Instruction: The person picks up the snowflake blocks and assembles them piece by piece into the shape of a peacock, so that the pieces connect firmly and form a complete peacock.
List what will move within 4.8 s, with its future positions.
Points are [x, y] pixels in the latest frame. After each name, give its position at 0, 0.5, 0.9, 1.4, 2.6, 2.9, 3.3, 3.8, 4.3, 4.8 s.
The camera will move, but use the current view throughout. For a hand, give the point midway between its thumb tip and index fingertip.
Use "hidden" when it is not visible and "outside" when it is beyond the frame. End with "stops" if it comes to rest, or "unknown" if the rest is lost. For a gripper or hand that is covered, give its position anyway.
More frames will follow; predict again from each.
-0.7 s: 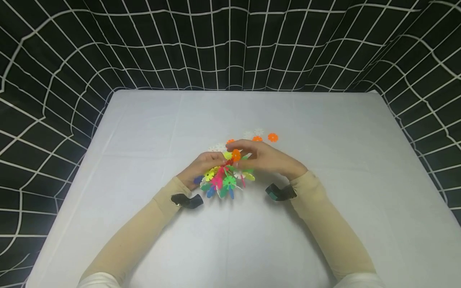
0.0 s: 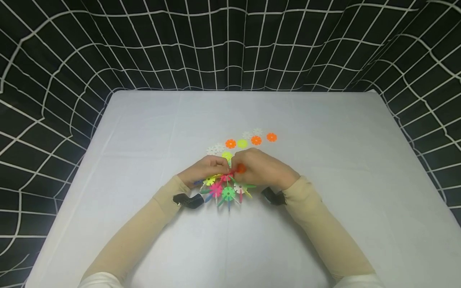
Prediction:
multicolored snowflake block assembly: [225, 188] [226, 186] [226, 185] [226, 182] [224, 169] stops
green snowflake block: hidden hidden hidden hidden [246, 142] [246, 144] [244, 144] [242, 147] [240, 147] [237, 146]
left hand: [233, 174] [231, 173] [232, 173] [229, 170] [227, 158] [230, 151] stops
right hand: [241, 177] [242, 173] [240, 174] [238, 168] [254, 141] [254, 145] [251, 146] [248, 149] [245, 148] [243, 147]

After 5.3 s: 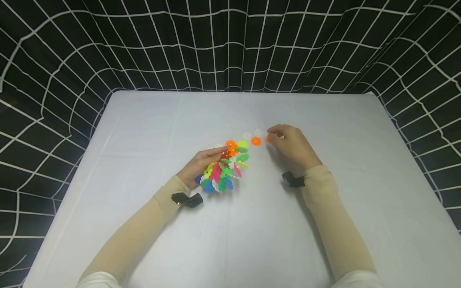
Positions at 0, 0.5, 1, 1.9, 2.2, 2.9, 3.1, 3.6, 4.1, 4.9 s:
multicolored snowflake block assembly: [222, 171] [222, 172] [225, 175] [225, 174] [224, 174] [224, 175] [225, 177] [227, 164] [224, 153] [229, 151]
green snowflake block: [242, 150] [243, 152] hidden hidden hidden hidden hidden [243, 144] [220, 127] [223, 125]
orange snowflake block: [269, 139] [268, 143] [247, 150] [244, 153] [243, 153] [243, 154] [245, 157] [238, 137] [213, 126] [216, 123]
left hand: [230, 153] [231, 154] [233, 158] [233, 158] [233, 157] [232, 159] [234, 160] [229, 151] [217, 146] [221, 146]
right hand: [274, 134] [273, 143] [256, 149] [253, 154] [252, 155] [252, 156] [253, 159] [249, 130] [240, 135] [238, 143]

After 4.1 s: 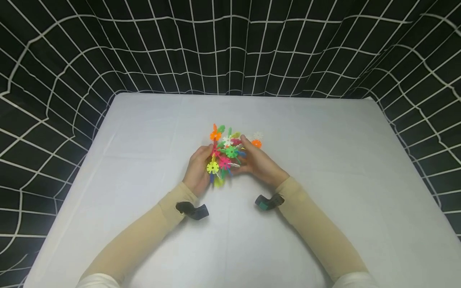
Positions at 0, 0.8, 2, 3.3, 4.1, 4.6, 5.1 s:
multicolored snowflake block assembly: [225, 154] [230, 153] [298, 143] [302, 144] stops
green snowflake block: [221, 130] [224, 127] [294, 123] hidden hidden hidden hidden
orange snowflake block: [215, 128] [218, 125] [286, 124] [292, 123] stops
orange snowflake block: [256, 144] [256, 144] [256, 144] [257, 147] [253, 152] [255, 158] [255, 154]
yellow snowflake block: [219, 182] [219, 182] [219, 182] [219, 182] [221, 179] [221, 184] [221, 172]
left hand: [218, 148] [222, 148] [224, 151] [227, 152] [233, 180] [226, 187] [230, 176]
right hand: [241, 138] [239, 145] [312, 134] [256, 149] [256, 154] [256, 159] [253, 157]

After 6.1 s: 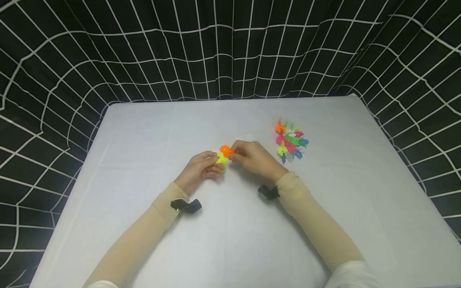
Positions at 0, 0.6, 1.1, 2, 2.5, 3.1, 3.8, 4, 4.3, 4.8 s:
orange snowflake block: [229, 152] [228, 154] [226, 157] [218, 148] [220, 149] [218, 147] [213, 144] [216, 147] [216, 151] [213, 151]
yellow snowflake block: [221, 158] [221, 158] [220, 160] [213, 151] [214, 152] [215, 154] [212, 151] [213, 152] [216, 157] [215, 156]
green snowflake block: hidden hidden hidden [230, 172] [221, 159] [221, 158] [219, 155] [222, 158] stops
yellow snowflake block: [223, 161] [223, 161] [223, 161] [223, 161] hidden hidden [230, 166] [232, 168] [233, 167] [233, 152]
right hand: [235, 157] [234, 158] [231, 160] [233, 175] [228, 164] [229, 162] [234, 168] [237, 169] [237, 169] [236, 155]

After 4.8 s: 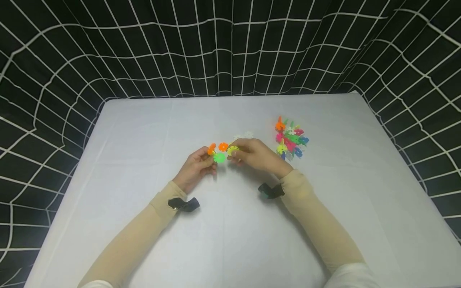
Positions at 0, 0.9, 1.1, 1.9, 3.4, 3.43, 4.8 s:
yellow snowflake block: [232, 150] [232, 149] [229, 152] [226, 156] stops
right hand: [234, 154] [232, 155] [231, 157] [229, 160] [244, 157] [244, 157] [229, 161]

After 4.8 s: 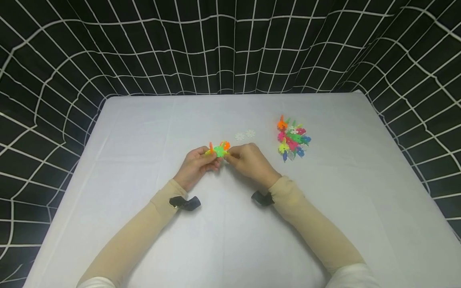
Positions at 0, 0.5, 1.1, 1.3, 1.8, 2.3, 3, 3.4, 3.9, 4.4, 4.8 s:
multicolored snowflake block assembly: [292, 138] [292, 138] [279, 131] [275, 134] [274, 130] [270, 106] [262, 110] [258, 114] [252, 115] stops
green snowflake block: hidden hidden hidden hidden hidden hidden [278, 130] [273, 135] [265, 135] [263, 134] [262, 134]
orange snowflake block: [282, 118] [282, 118] [268, 124] [262, 138] [266, 134] [281, 118] [280, 142] [274, 146] [267, 146] stops
orange snowflake block: [211, 146] [217, 144] [218, 145] [218, 145] [216, 148] [217, 147] [240, 120] [239, 121] [237, 122] stops
yellow snowflake block: [210, 152] [209, 150] [210, 149] [210, 149] [212, 148] [213, 144] [227, 120] stops
green snowflake block: [220, 151] [219, 156] [220, 157] [220, 157] [216, 157] [217, 154] [229, 134] stops
yellow snowflake block: hidden [224, 160] [224, 161] [224, 161] [220, 164] [220, 163] [233, 141] [233, 143] [229, 146] stops
left hand: [220, 156] [216, 156] [214, 156] [214, 156] [214, 154] [221, 148] [235, 122] stops
right hand: [231, 160] [242, 149] [285, 137] [283, 139] [283, 133] [273, 112] [262, 120] [258, 123] [254, 125] [253, 127] [252, 129]

